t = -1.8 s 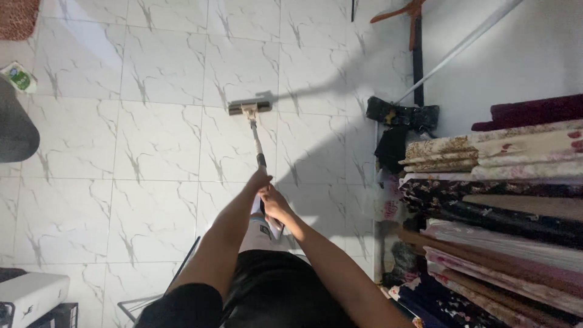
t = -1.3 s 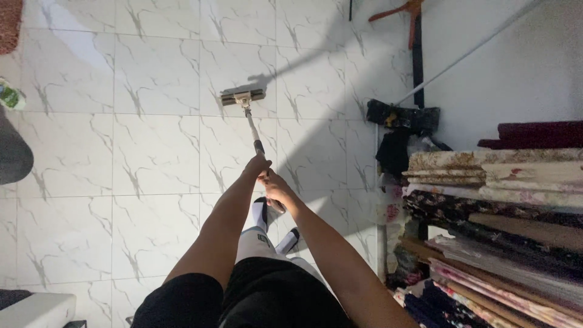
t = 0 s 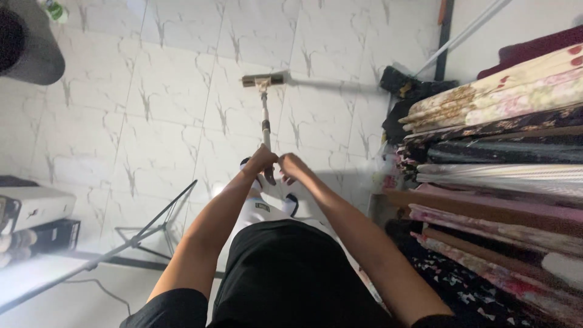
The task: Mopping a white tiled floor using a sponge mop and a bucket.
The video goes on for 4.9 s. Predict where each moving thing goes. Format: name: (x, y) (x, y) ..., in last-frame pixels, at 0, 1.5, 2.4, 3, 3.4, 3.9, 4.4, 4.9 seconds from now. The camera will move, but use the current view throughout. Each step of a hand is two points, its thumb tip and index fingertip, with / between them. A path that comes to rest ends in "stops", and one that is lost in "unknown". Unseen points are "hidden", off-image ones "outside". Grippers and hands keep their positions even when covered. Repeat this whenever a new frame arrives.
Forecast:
sponge mop with long handle: (265, 119) (254, 112) (257, 116) (262, 133) (271, 134) (263, 165) (265, 166) (274, 144)
left hand: (274, 161)/(271, 158) (260, 154)/(258, 146) (261, 178)/(258, 177) (266, 201)/(260, 197) (281, 192)/(271, 184) (264, 230)/(250, 205) (259, 234)/(248, 205) (274, 205)/(260, 179)
right hand: (277, 160)/(277, 166) (254, 127)/(255, 108) (250, 133)/(264, 124) (267, 153)/(266, 148) (265, 151)/(276, 141) (262, 177)/(269, 170) (262, 180)/(268, 178) (269, 158)/(278, 153)

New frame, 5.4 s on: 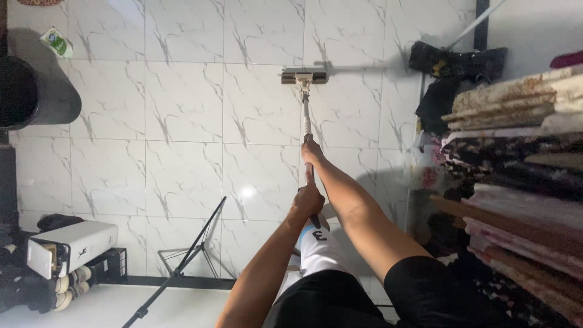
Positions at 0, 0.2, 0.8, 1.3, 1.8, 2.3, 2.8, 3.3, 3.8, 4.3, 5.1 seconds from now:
sponge mop with long handle: (307, 126) (309, 123) (305, 156) (301, 166) (300, 144) (301, 134) (303, 144) (302, 159) (301, 141) (303, 116) (305, 131)
left hand: (318, 197)/(301, 166) (317, 197)/(300, 168) (309, 225)/(291, 202) (308, 234)/(295, 212) (313, 222)/(304, 200) (316, 206)/(295, 182) (314, 214)/(295, 190) (312, 227)/(311, 212) (311, 214)/(301, 193) (314, 182)/(296, 160) (313, 195)/(293, 176)
right hand: (302, 143)/(312, 134) (302, 144)/(313, 134) (298, 173)/(306, 161) (298, 181)/(304, 173) (297, 162)/(305, 155) (298, 151)/(306, 145) (300, 164)/(308, 156) (300, 171)/(307, 168) (297, 157)/(304, 151) (298, 133)/(306, 127) (294, 147)/(300, 145)

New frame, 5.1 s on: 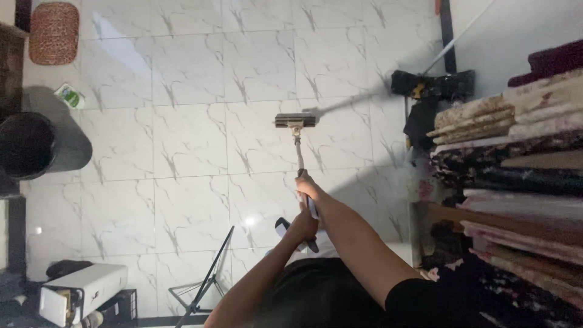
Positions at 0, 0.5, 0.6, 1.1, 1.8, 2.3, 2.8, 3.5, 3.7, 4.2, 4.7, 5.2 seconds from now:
sponge mop with long handle: (301, 162) (299, 148) (298, 141) (295, 103) (292, 108) (294, 106) (292, 90) (290, 88) (293, 92) (287, 95) (292, 69) (294, 47)
left hand: (315, 220)/(294, 204) (314, 204)/(294, 186) (315, 197)/(294, 182) (305, 156)/(288, 143) (306, 157)/(289, 143) (310, 164)/(296, 154) (310, 143)/(290, 127) (306, 142)/(294, 134) (306, 139)/(288, 126) (299, 148)/(284, 134) (302, 113)/(287, 107) (308, 98)/(290, 85)
right hand: (291, 178)/(297, 176) (294, 170)/(301, 162) (294, 166)/(300, 157) (288, 135)/(295, 125) (290, 135)/(293, 128) (287, 123)/(289, 121) (289, 125)/(290, 124) (293, 125)/(292, 116) (293, 129)/(292, 121) (284, 121)/(292, 112) (289, 112)/(288, 104) (292, 84)/(294, 74)

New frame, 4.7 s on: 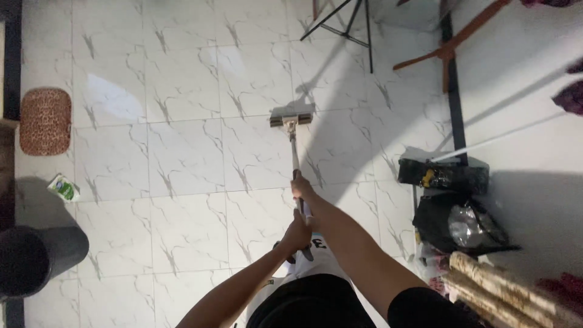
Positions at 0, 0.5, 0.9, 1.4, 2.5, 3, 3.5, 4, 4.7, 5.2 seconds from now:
sponge mop with long handle: (295, 162) (295, 138) (296, 146) (298, 167) (288, 110) (283, 120) (285, 133) (289, 120) (276, 99) (275, 104)
left hand: (308, 224)/(292, 212) (313, 202)/(294, 185) (314, 205)/(293, 190) (316, 231)/(302, 216) (308, 163)/(288, 151) (301, 171)/(282, 159) (303, 185)/(295, 180) (302, 176)/(296, 172) (294, 149)/(275, 139) (295, 153)/(275, 143)
right hand: (294, 197)/(292, 188) (295, 169)/(297, 158) (299, 181)/(297, 171) (297, 197)/(298, 187) (285, 140)/(294, 121) (285, 152)/(286, 138) (284, 153)/(292, 145) (286, 142)/(290, 137) (279, 129)/(281, 118) (281, 137)/(283, 125)

